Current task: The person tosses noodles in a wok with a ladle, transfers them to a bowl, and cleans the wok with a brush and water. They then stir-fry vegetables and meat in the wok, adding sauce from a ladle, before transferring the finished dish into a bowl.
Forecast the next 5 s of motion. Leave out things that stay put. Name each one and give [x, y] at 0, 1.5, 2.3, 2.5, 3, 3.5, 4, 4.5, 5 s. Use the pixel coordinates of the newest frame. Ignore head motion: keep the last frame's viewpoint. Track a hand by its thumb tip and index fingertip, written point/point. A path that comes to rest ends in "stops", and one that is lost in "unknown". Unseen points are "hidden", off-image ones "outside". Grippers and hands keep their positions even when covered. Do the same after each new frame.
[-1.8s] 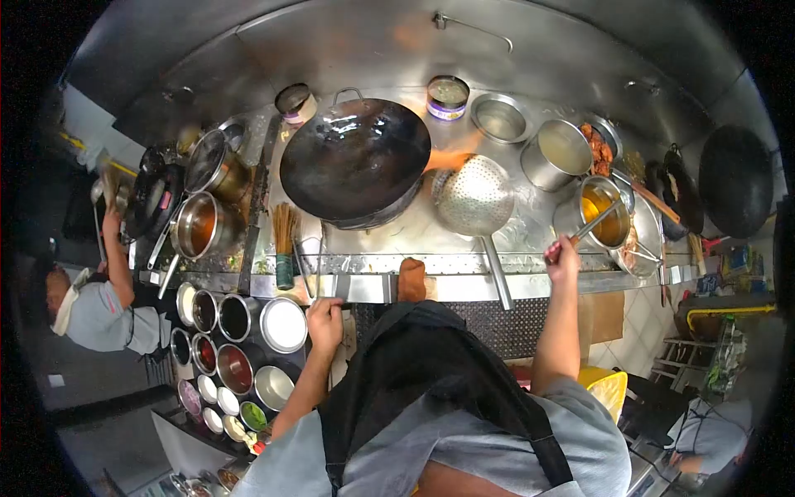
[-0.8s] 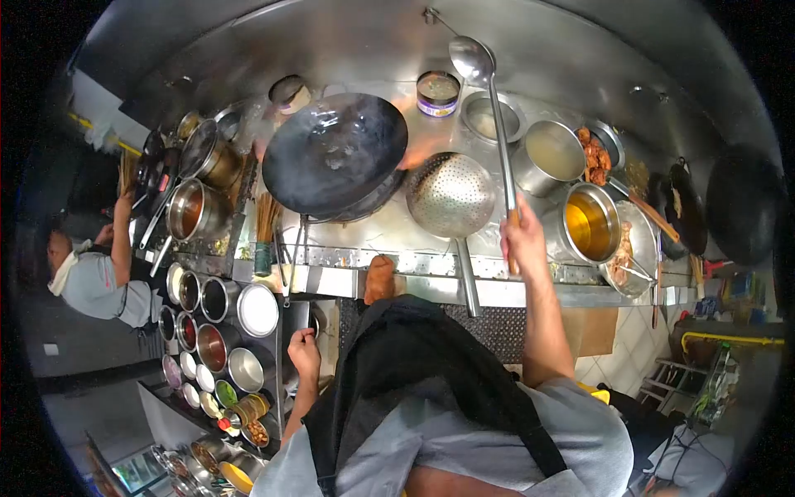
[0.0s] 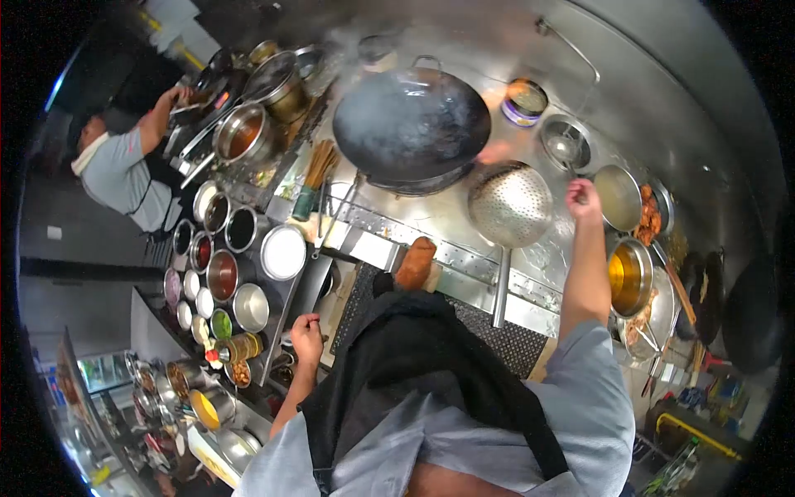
long steel ladle with wooden handle: [570, 164] [590, 176] [533, 166] [451, 167] [503, 189] [609, 293] [603, 283] stops
bamboo wok brush with green handle: [314, 179] [314, 179] [312, 172] [317, 170] [318, 170] [331, 110] [419, 139] [388, 146] [383, 119]
left hand: [311, 321]/[315, 318] [323, 335]/[327, 336] [309, 206]/[307, 198] [312, 201]/[308, 178] [313, 204]/[303, 178] [295, 155]/[292, 122] [390, 147]/[396, 137] [360, 150]/[361, 143] [357, 127]/[360, 119]
right hand: [579, 180]/[580, 180] [574, 213]/[575, 214] [584, 219]/[559, 201] [518, 246]/[491, 221] [476, 295]/[509, 270] [581, 314]/[584, 315] [368, 185]/[378, 167] [377, 183]/[378, 183] [379, 186]/[377, 188]

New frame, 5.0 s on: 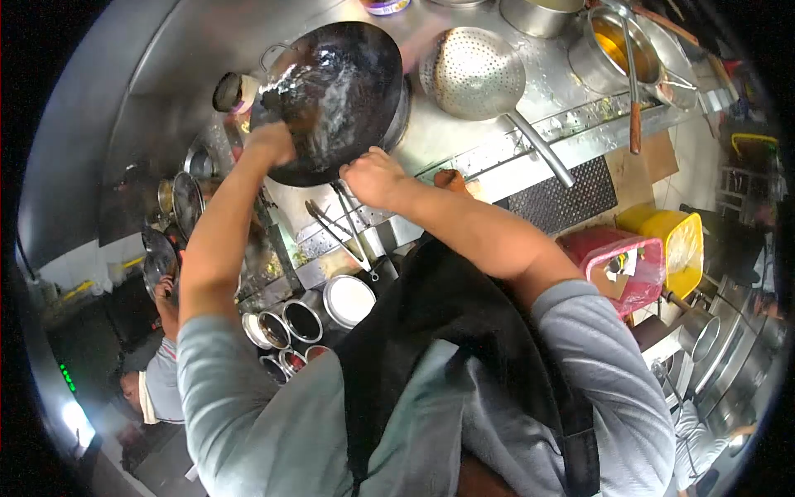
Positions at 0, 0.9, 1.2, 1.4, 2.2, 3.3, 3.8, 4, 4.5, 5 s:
black wok: [327, 103] [326, 105] [323, 104] [321, 105] [317, 121] [306, 147] [335, 168] [325, 146] [300, 179] [300, 179]
bamboo wok brush with green handle: [296, 129] [324, 110] [317, 79] [360, 102] [232, 157] [308, 231] stops
left hand: [283, 161]/[278, 152] [319, 139]/[310, 122] [321, 118]/[307, 95] [344, 148]/[337, 120] [243, 201]/[225, 185] [362, 320]/[354, 312] [479, 372]/[471, 368] [503, 390]/[496, 387] [565, 447]/[563, 443] [572, 440]/[576, 444]
right hand: [357, 181]/[356, 183] [358, 181]/[358, 180] [360, 182]/[359, 181] [358, 184]/[357, 181] [365, 191]/[368, 189] [363, 187]/[373, 183] [369, 199]/[368, 182] [361, 182]/[361, 167] [390, 303]/[379, 301] [448, 383]/[440, 388]

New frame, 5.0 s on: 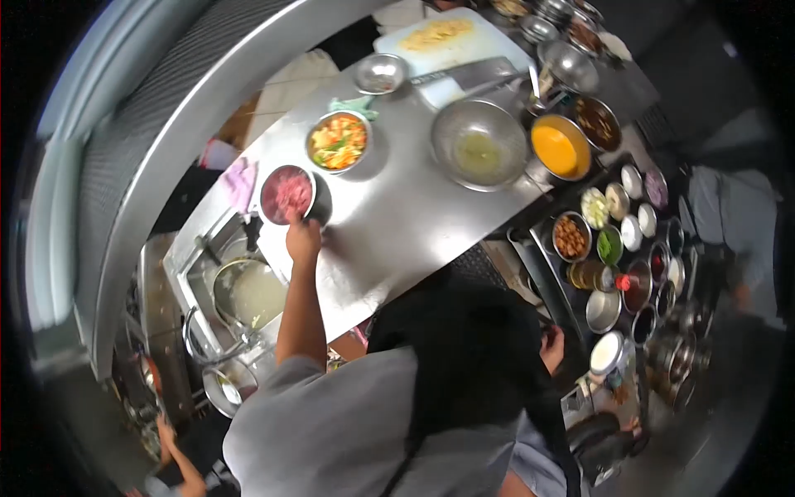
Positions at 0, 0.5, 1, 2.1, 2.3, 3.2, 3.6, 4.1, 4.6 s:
small steel bowl of raw meat: [287, 195] [313, 222] stops
steel bowl for sliced vegetables: [338, 142] [338, 142] [368, 171] [433, 220] [474, 233] [507, 230] [509, 228] [505, 230] [528, 239]
left hand: [312, 221]/[297, 210] [352, 172]/[349, 175] [372, 198]/[375, 192] [412, 245]/[412, 231] [444, 250]/[448, 235] [479, 244]/[479, 233] [481, 244]/[483, 231] [478, 244]/[479, 231] [498, 244]/[501, 236]
right hand: [547, 335]/[554, 324] [558, 278]/[564, 267] [564, 267]/[568, 259] [555, 221]/[557, 217] [522, 224]/[526, 215] [586, 195]/[599, 191] [596, 201]/[601, 192] [601, 199]/[600, 196] [569, 231]/[571, 221]

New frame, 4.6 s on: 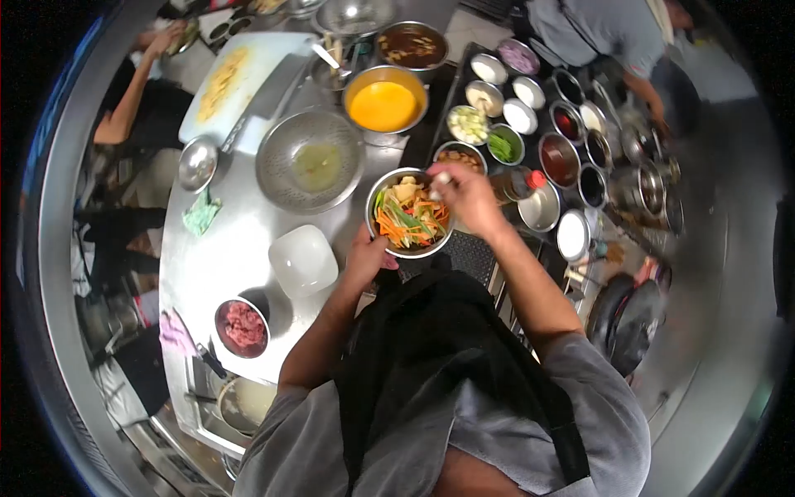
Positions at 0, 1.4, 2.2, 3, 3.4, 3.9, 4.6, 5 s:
long steel ladle with wooden handle: hidden [538, 475] [585, 467] [643, 315] [668, 264] [612, 158] [595, 147] [601, 147]
steel bowl for sliced vegetables: [410, 212] outside [512, 463] [594, 371] [608, 334] [601, 296] [595, 286] [595, 280]
left hand: [385, 240]/[385, 226] [524, 467]/[531, 463] [576, 455]/[573, 457] [626, 323]/[622, 315] [660, 289]/[652, 263] [603, 156]/[589, 145] [582, 138]/[573, 141] [592, 130]/[575, 135]
right hand: [437, 184]/[433, 172] outside [494, 474]/[493, 473] [590, 392]/[587, 394] [608, 356]/[606, 359] [600, 323]/[601, 323] [597, 315]/[595, 314] [597, 308]/[594, 307]

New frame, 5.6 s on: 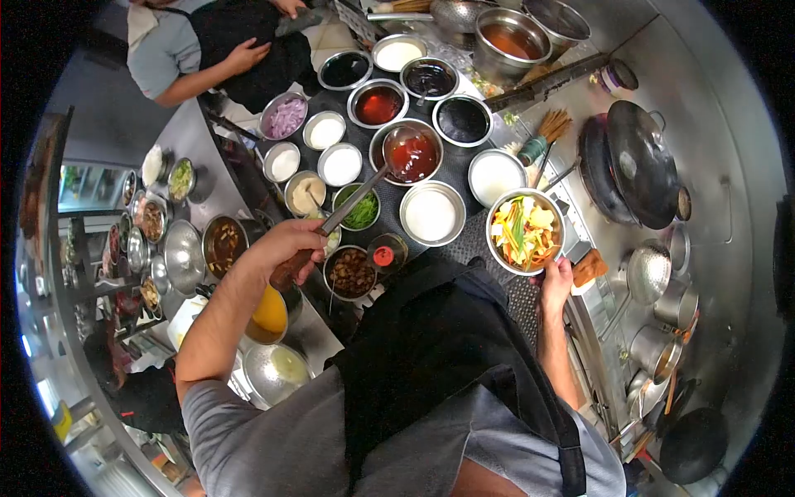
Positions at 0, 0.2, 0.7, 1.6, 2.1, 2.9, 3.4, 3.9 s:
long steel ladle with wooden handle: [358, 196] [360, 200] [344, 215] [547, 189] [630, 188] [635, 177] [600, 234] [600, 234]
steel bowl for sliced vegetables: [524, 231] [527, 234] [515, 215] [552, 145] [664, 191] [713, 184] [399, 292] [309, 418]
left hand: [325, 242]/[332, 236] [328, 246]/[334, 241] [310, 280]/[316, 255] [485, 279]/[493, 236] [615, 233]/[611, 203] [611, 201]/[618, 183] [416, 327]/[415, 316] [321, 410]/[327, 409]
right hand: [549, 258]/[546, 259] [551, 262]/[548, 260] [544, 239]/[543, 248] [578, 162]/[573, 167] [673, 191]/[672, 191] [722, 207]/[723, 209] [436, 299]/[429, 285] [377, 362]/[373, 350]

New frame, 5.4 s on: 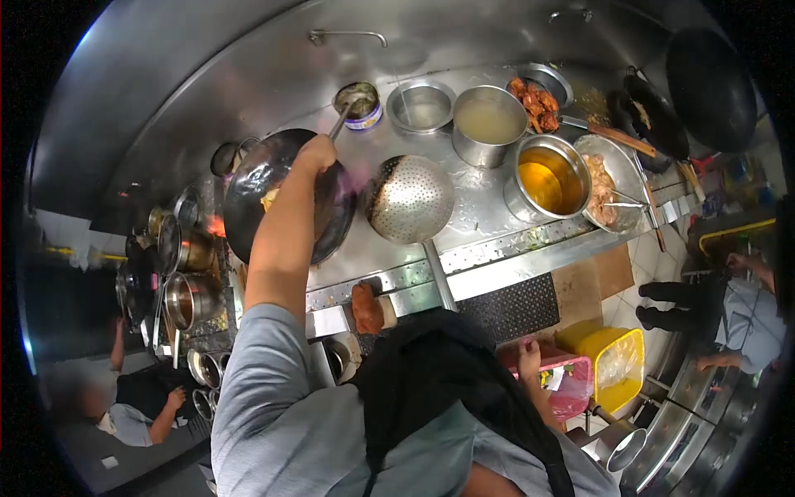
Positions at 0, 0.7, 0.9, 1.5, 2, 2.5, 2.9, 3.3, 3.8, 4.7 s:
long steel ladle with wooden handle: [339, 124] [427, 131] [415, 147] [328, 243] [271, 425] [273, 432] [269, 431] [268, 433] [261, 443] [253, 444]
left hand: [329, 155]/[330, 157] [426, 139]/[425, 141] [419, 172]/[419, 170] [341, 322]/[331, 305] [306, 475]/[285, 459] [310, 476]/[290, 462] [303, 475]/[283, 461] [301, 478]/[282, 462] [278, 477]/[270, 459] [267, 484]/[262, 465]
right hand: [520, 342]/[522, 343] [526, 358]/[529, 355] [524, 352]/[526, 349] [464, 334]/[467, 335] [298, 369]/[302, 373] [288, 371]/[289, 369] [288, 372]/[289, 370] [285, 373]/[285, 372] [288, 371]/[287, 371] [297, 365]/[299, 366]

